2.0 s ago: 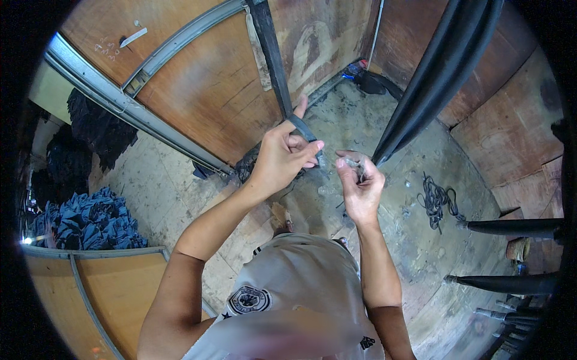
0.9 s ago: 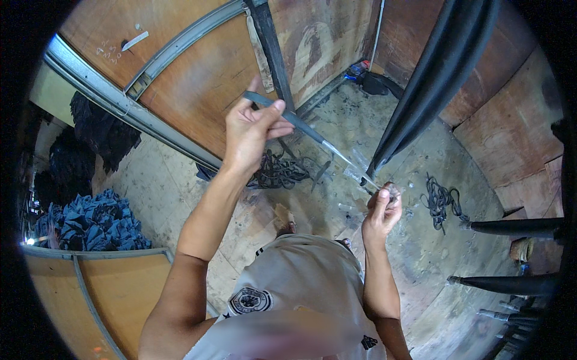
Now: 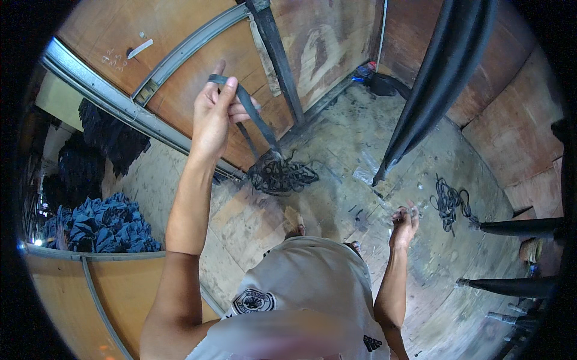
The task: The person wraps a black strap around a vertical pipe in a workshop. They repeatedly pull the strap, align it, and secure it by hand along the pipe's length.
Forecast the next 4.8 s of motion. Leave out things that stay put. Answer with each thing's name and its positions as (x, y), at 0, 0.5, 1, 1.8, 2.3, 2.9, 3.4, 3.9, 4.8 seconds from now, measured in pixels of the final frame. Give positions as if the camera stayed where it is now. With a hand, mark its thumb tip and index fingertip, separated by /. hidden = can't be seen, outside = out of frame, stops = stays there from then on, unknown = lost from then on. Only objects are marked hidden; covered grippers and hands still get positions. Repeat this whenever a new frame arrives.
narrow black rubber strap: (250, 108) (304, 132) (287, 116) (300, 147) (300, 146) (304, 148) (299, 142) (278, 128) (262, 115)
clear plastic film scrap: (399, 215) (361, 162) (366, 164) (328, 173) (338, 179) (331, 192) (356, 179) (363, 174) (393, 182)
left hand: (234, 77)/(224, 68) (306, 116)/(280, 89) (280, 101)/(251, 78) (287, 122)/(292, 114) (317, 156)/(306, 131) (314, 160)/(304, 134) (310, 146)/(294, 120) (289, 131)/(272, 106) (239, 102)/(235, 90)
right hand: (405, 210)/(407, 202) (340, 152)/(339, 151) (364, 159)/(357, 159) (317, 170)/(312, 171) (329, 175)/(329, 166) (329, 188)/(323, 173) (347, 175)/(346, 175) (347, 164)/(347, 151) (391, 171)/(390, 178)

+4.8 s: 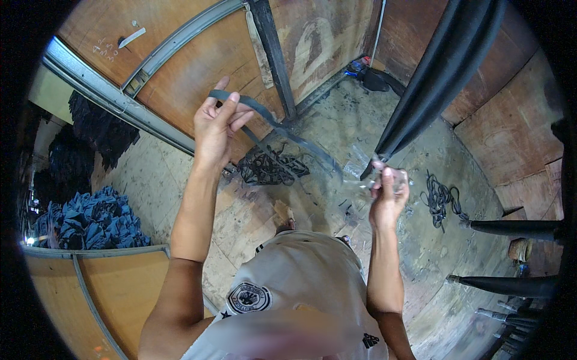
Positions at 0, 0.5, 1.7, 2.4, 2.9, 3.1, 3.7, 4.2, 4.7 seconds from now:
narrow black rubber strap: (257, 107) (259, 114) (236, 111) (275, 166) stops
clear plastic film scrap: (389, 180) (391, 184) (399, 218) (399, 215) (400, 210) (418, 204) (436, 221) (426, 226) (405, 230)
left hand: (234, 93)/(230, 80) (248, 102)/(257, 91) (214, 92)/(223, 92) (355, 197)/(365, 211) (398, 182)/(410, 192) (418, 194)/(423, 191) (436, 180)/(432, 205) (432, 211)/(426, 215) (410, 215)/(403, 222)
right hand: (388, 169)/(387, 176) (389, 174)/(378, 171) (403, 211)/(400, 220) (411, 214)/(409, 211) (389, 225)/(397, 202) (430, 227)/(424, 196) (418, 222)/(413, 225) (424, 229)/(421, 222) (396, 229)/(401, 220)

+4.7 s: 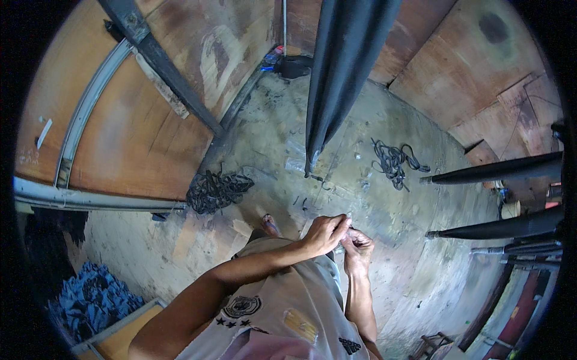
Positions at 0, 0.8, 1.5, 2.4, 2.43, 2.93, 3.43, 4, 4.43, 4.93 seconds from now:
clear plastic film scrap: (348, 234) (350, 208) (419, 169) hidden hidden hidden hidden hidden hidden hidden
pipe covered in black rubber sleeve: (343, 58) (343, 58) (343, 58) outside outside outside outside outside outside outside
left hand: (349, 220)/(344, 226) (347, 189)/(356, 194) (376, 50)/outside outside outside (342, 2)/outside outside (449, 15)/outside outside unknown
right hand: (340, 236)/(342, 224) (360, 211)/(360, 196) (415, 165)/(414, 164) (393, 120)/(393, 113) (392, 112)/(392, 104) (367, 13)/(374, 3) (402, 32)/(376, 30) unknown

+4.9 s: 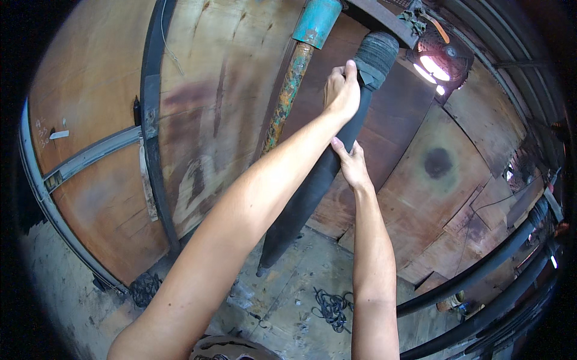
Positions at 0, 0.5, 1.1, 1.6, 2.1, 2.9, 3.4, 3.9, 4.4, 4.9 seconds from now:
pipe covered in black rubber sleeve: (329, 157) (329, 153) (344, 154) (339, 152) (338, 153) (336, 159) (334, 158) (331, 159) (335, 165) (317, 144)
wide black rubber binding strap: (375, 60) (379, 61) (370, 54) (353, 53) stops
left hand: (350, 61)/(344, 71) (359, 58)/(357, 76) (367, 61)/(370, 80) (363, 67)/(367, 84) (365, 68)/(363, 86) (365, 74)/(362, 87) (362, 79)/(361, 88) (366, 84)/(362, 88) (377, 90)/(348, 62) (353, 73)/(342, 63)
right hand: (333, 138)/(334, 132) (389, 68)/(391, 75) (375, 68)/(382, 69) (372, 61)/(381, 73) (372, 69)/(378, 66) (377, 74)/(379, 71) (374, 82)/(381, 76) (374, 86)/(382, 78) (372, 87)/(384, 79) (368, 83)/(382, 79)

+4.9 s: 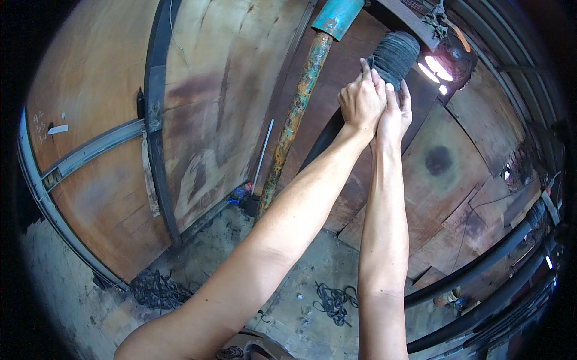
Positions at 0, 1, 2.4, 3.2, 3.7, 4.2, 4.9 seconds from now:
pipe covered in black rubber sleeve: (326, 139) (351, 169) (351, 169) (351, 169) (351, 169) (351, 169) (349, 150)
wide black rubber binding strap: (391, 61) (363, 93) (404, 71) (383, 74) (343, 133) (318, 168) (393, 66)
left hand: (374, 74)/(361, 63) (332, 131)/(330, 108) (212, 287)/(213, 281) (235, 289)/(237, 281) (215, 312)/(215, 305) (219, 328)/(219, 322) (349, 175)/(331, 149)
right hand: (387, 85)/(398, 81) (353, 128)/(355, 120) (407, 102)/(403, 100) (395, 96)/(393, 95) unknown

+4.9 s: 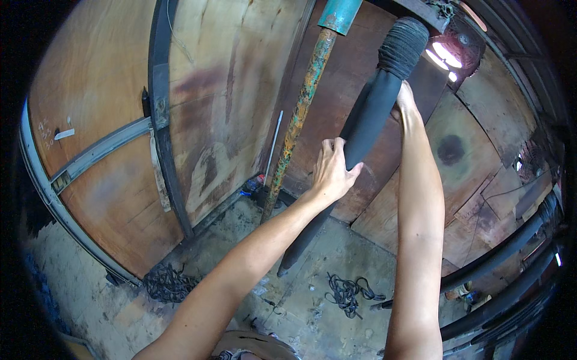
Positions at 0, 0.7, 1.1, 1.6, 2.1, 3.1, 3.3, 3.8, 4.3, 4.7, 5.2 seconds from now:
pipe covered in black rubber sleeve: (359, 139) (371, 153) stops
wide black rubber binding strap: (401, 52) (384, 68) (397, 60) (400, 55) (384, 65) (408, 58) (406, 59) (381, 56) (395, 53) (403, 65) (380, 97)
left hand: (359, 166)/(340, 139) (353, 93)/(352, 90) (367, 91)/(367, 99) (372, 93)/(372, 100) (373, 77)/(364, 81) (376, 70)/(371, 75) (398, 88)/(381, 81) (354, 80)/(353, 86) (362, 97)/(360, 105) (390, 81)/(374, 75) (370, 81)/(361, 86)
right hand: (386, 73)/(378, 71) (347, 135)/(349, 132) (424, 99)/(423, 92) (410, 95)/(409, 93) (367, 111)/(372, 111) (417, 110)/(419, 114) (398, 127)/(401, 125) (417, 76)/(410, 64) (393, 77)/(384, 76) (393, 126)/(398, 127) (396, 132)/(401, 115)

